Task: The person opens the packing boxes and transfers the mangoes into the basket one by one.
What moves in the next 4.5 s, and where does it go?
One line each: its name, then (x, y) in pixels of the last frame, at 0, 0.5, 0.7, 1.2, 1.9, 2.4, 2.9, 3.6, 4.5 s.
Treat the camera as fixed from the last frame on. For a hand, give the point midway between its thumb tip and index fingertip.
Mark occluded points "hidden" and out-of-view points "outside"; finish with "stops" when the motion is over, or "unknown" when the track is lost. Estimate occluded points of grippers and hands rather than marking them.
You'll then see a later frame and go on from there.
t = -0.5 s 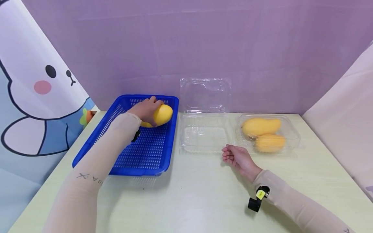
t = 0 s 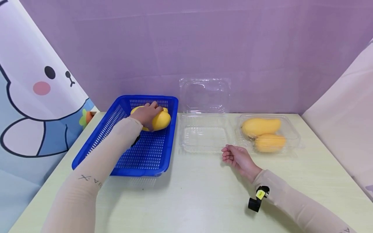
yellow mango: (155, 121) (154, 124) (154, 126) stops
left hand: (157, 121) (156, 124) (156, 126) (157, 128) (157, 127) (157, 127) (156, 127) (157, 125) (160, 113)

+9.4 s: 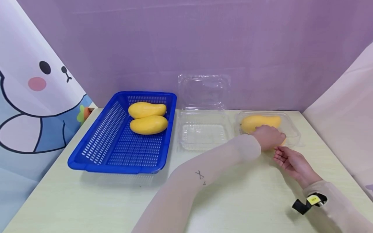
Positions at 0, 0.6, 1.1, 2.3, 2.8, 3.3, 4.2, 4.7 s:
left hand: (276, 140) (281, 136) (281, 137) (283, 136) (279, 143) stops

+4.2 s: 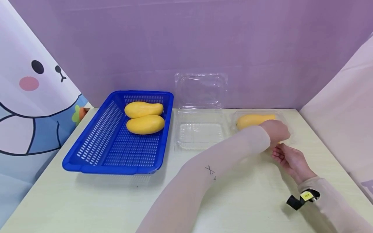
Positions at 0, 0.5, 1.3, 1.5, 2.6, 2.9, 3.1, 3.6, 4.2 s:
left hand: (277, 141) (275, 140) (275, 136) (273, 136) (270, 132) unknown

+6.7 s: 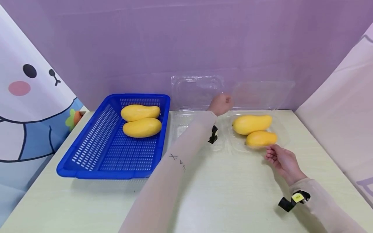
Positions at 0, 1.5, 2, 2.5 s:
left hand: (231, 102) (230, 99) (244, 108) (248, 122)

